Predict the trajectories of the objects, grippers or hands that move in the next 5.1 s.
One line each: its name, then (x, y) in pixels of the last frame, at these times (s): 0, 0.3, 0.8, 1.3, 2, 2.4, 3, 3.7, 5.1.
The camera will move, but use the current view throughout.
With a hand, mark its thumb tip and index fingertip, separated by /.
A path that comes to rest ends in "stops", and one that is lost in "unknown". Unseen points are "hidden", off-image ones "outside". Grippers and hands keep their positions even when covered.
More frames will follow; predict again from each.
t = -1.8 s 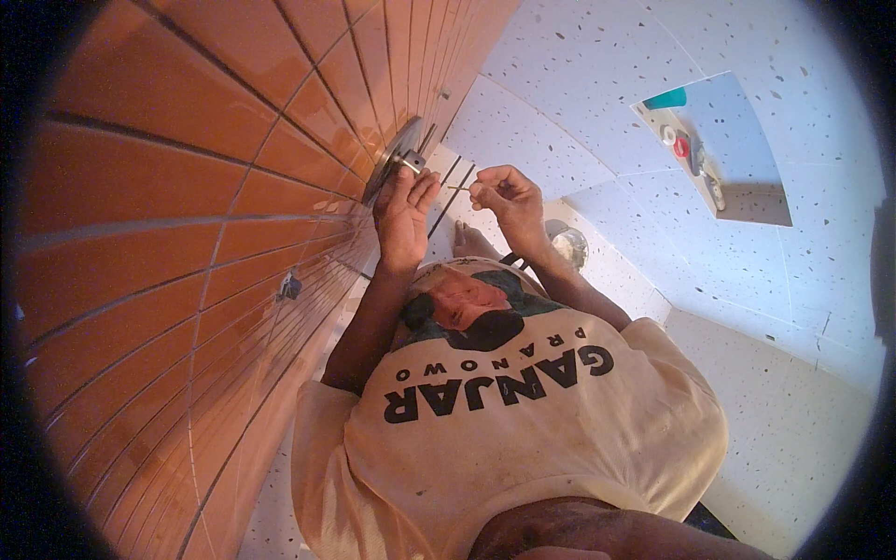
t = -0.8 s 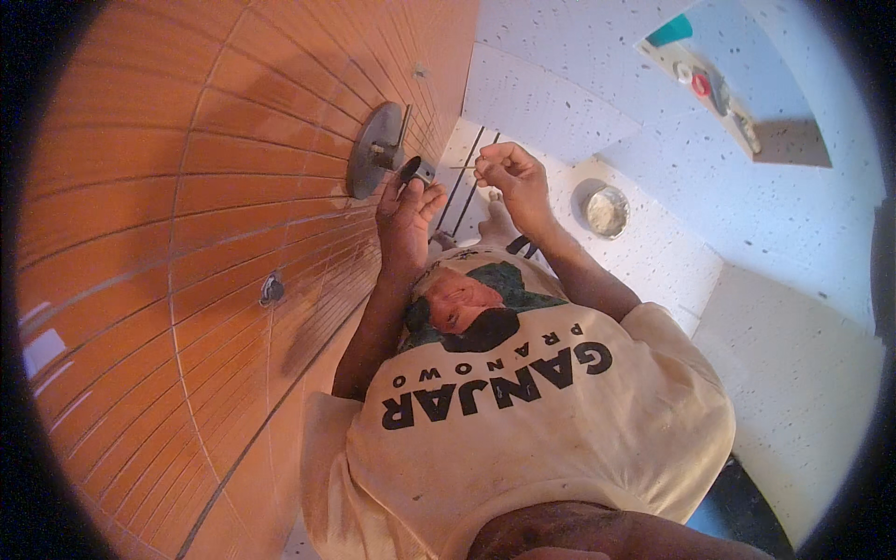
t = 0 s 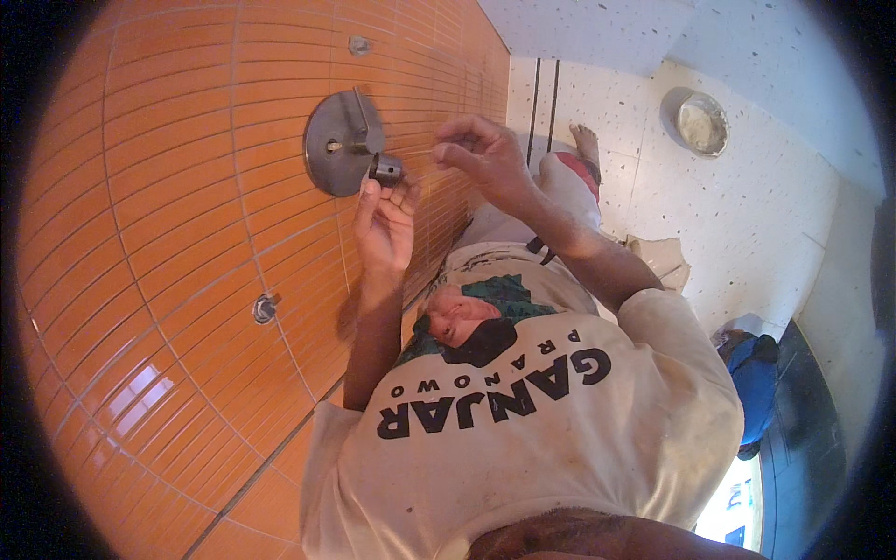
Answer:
cylindrical metal valve knob: (386, 169) (376, 164) (356, 158) (349, 151) (349, 145) (354, 149) (358, 152) (372, 148) (394, 149)
small metal hex key: (424, 151) (419, 148) (407, 151) (414, 153) (410, 148) (415, 152) (421, 150) (433, 134) (438, 144)
left hand: (368, 184)/(378, 165) (362, 181)/(370, 160) (349, 172)/(354, 153) (345, 168)/(348, 153) (345, 163)/(354, 148) (348, 168)/(363, 150) (352, 172)/(366, 153) (375, 171)/(369, 146) (408, 161)/(390, 136)
right hand: (440, 150)/(440, 137) (437, 146)/(436, 135) (425, 149)/(425, 140) (428, 150)/(430, 139) (422, 147)/(426, 134) (430, 149)/(430, 137) (439, 147)/(437, 133) (450, 127)/(449, 114) (455, 142)/(462, 131)

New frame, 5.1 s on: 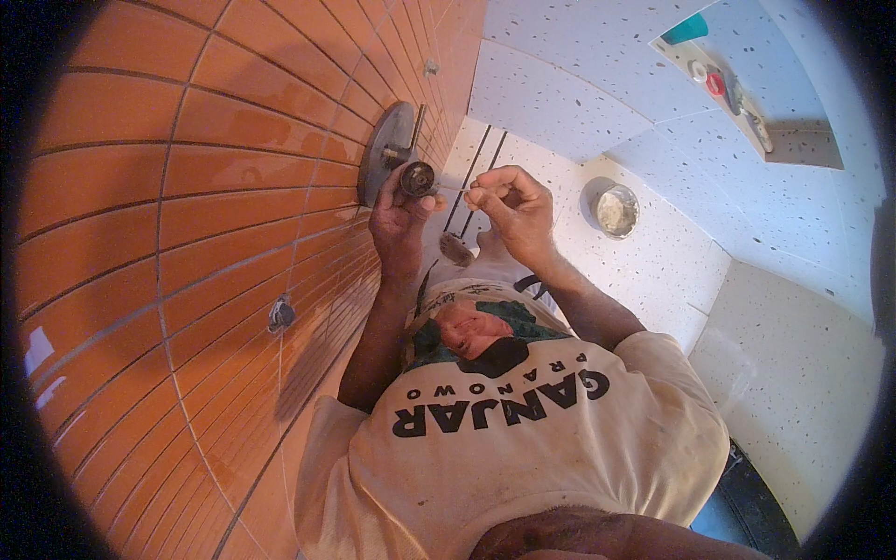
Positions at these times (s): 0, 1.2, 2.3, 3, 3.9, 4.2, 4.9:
cylindrical metal valve knob: (417, 179) (422, 178) (434, 184) (438, 184) (435, 182) (431, 179) (420, 162)
small metal hex key: (456, 189) (467, 185) (476, 190) (474, 187) (468, 187) (463, 187) (452, 169)
left hand: (432, 196)/(413, 166) (430, 195)/(417, 167) (448, 206)/(424, 168) (450, 204)/(426, 166) (449, 199)/(430, 166) (446, 194)/(426, 164) (433, 174)/(422, 153)
right hand: (474, 192)/(479, 184) (485, 189)/(490, 180) (496, 190)/(498, 180) (490, 190)/(495, 181) (482, 191)/(488, 185) (477, 195)/(482, 189) (464, 173)/(468, 164)

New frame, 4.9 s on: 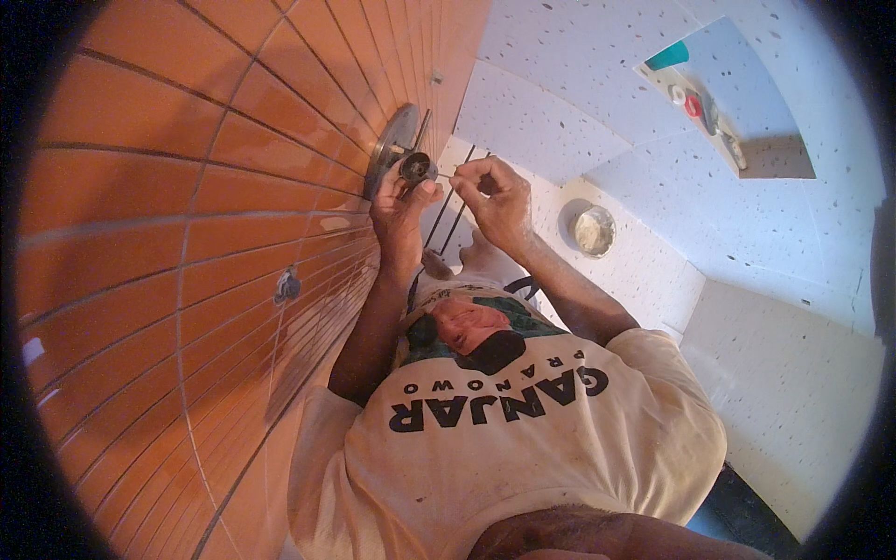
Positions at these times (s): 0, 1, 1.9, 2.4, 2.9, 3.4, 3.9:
cylindrical metal valve knob: (417, 168) (422, 163) (427, 163) (430, 155) (419, 151) (407, 162) (392, 177)
small metal hex key: (448, 176) (450, 168) (449, 167) (447, 157) (457, 141) (455, 153) (439, 164)
left hand: (430, 180)/(419, 160) (431, 176)/(422, 161) (431, 175)/(426, 162) (429, 168)/(425, 158) (416, 168)/(420, 161) (401, 181)/(410, 171) (386, 195)/(396, 186)
right hand: (459, 181)/(464, 173) (461, 171)/(465, 163) (461, 170)/(466, 162) (457, 158)/(464, 151) (470, 145)/(479, 139) (469, 158)/(477, 152) (456, 167)/(461, 159)

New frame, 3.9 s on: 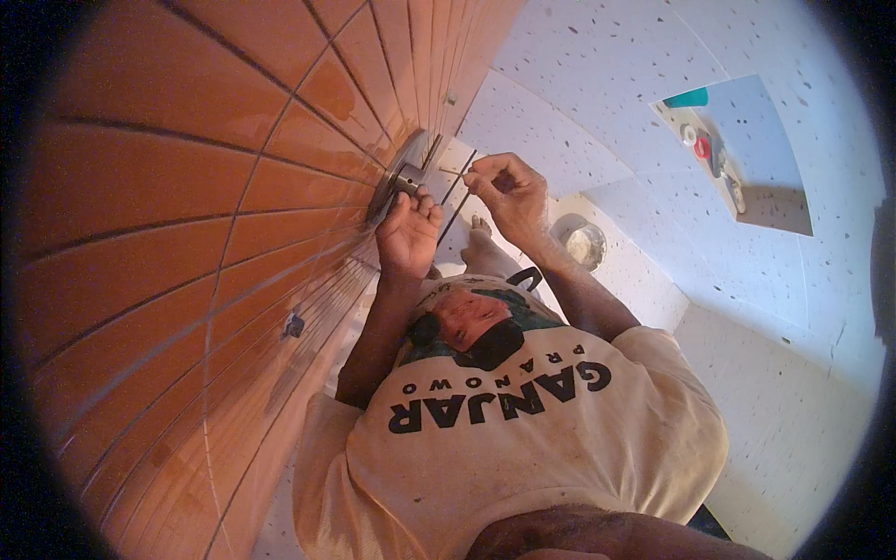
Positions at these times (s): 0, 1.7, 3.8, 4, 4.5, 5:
cylindrical metal valve knob: (407, 179) (391, 216) (394, 205) stops
small metal hex key: (455, 174) (432, 206) (444, 204) (443, 203) (447, 195) (429, 196)
left hand: (400, 196)/(410, 188) (388, 235)/(393, 230) (387, 221)/(396, 214) stops
right hand: (471, 179)/(477, 171) (448, 203)/(452, 196) (460, 207)/(465, 197) (459, 205)/(464, 196) (461, 196)/(466, 188) (447, 196)/(450, 189)

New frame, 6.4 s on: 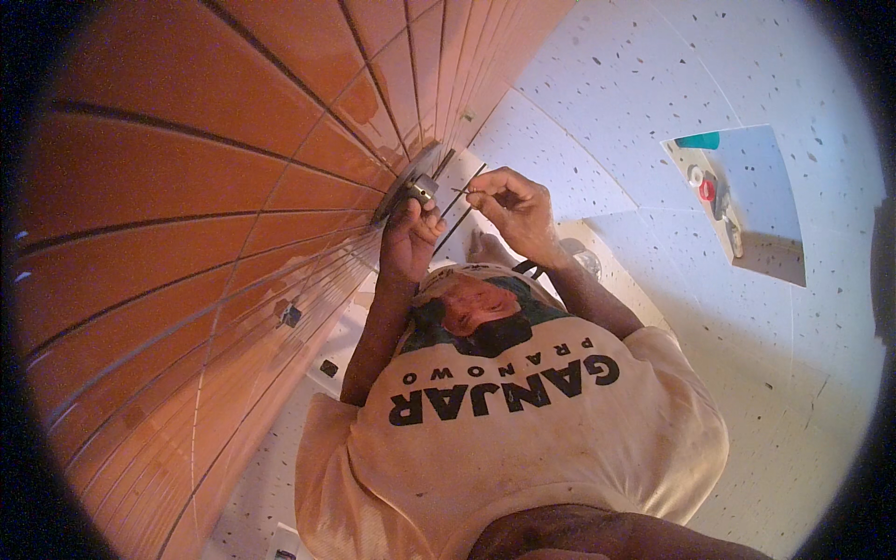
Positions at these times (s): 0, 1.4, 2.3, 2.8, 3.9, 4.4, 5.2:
cylindrical metal valve knob: (423, 189) (420, 183) (418, 185) (421, 181) (439, 186) (440, 176) (435, 174)
left hand: (408, 206)/(418, 196) (407, 198)/(415, 196) (404, 199)/(411, 200) (409, 193)/(418, 188) (442, 202)/(442, 184) (434, 191)/(444, 177) (420, 183)/(443, 177)
right hand: (475, 197)/(475, 189) (475, 198)/(476, 187) (471, 199)/(471, 189) (473, 198)/(474, 187) (473, 204)/(470, 184) (452, 201)/(451, 168) (446, 191)/(449, 164)

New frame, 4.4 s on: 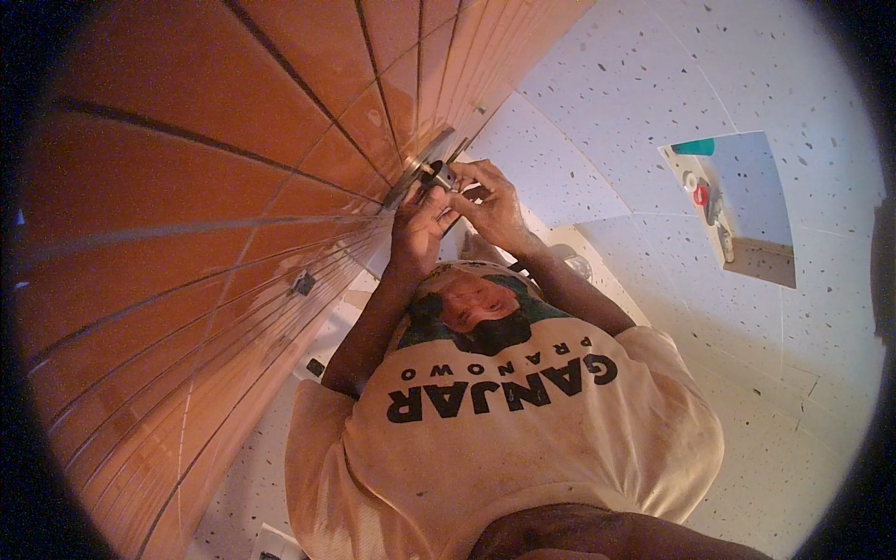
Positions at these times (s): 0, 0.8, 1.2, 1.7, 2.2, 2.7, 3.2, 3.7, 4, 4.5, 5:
cylindrical metal valve knob: (441, 175) (436, 173) (431, 176) (419, 185) (400, 198) (402, 190) (403, 194) (396, 204) stops
small metal hex key: hidden hidden hidden hidden hidden hidden (445, 180) (437, 166) (426, 177) (418, 183) (413, 186)
left hand: (434, 190)/(444, 176) (421, 181)/(443, 176) (415, 185)/(436, 181) (404, 198)/(425, 191) (390, 208)/(408, 201) (396, 206)/(414, 197) (399, 213)/(409, 203) (391, 221)/(395, 207) (393, 218)/(398, 208) (395, 218)/(402, 203) (395, 217)/(404, 202)
right hand: (451, 200)/(452, 168) (446, 190)/(450, 164) (438, 194)/(444, 170) (430, 202)/(430, 180) (411, 208)/(414, 190) (419, 198)/(417, 180) (466, 180)/(458, 168) (454, 158)/(449, 152) (443, 169)/(436, 164) (435, 177)/(428, 170) (430, 182)/(423, 176)

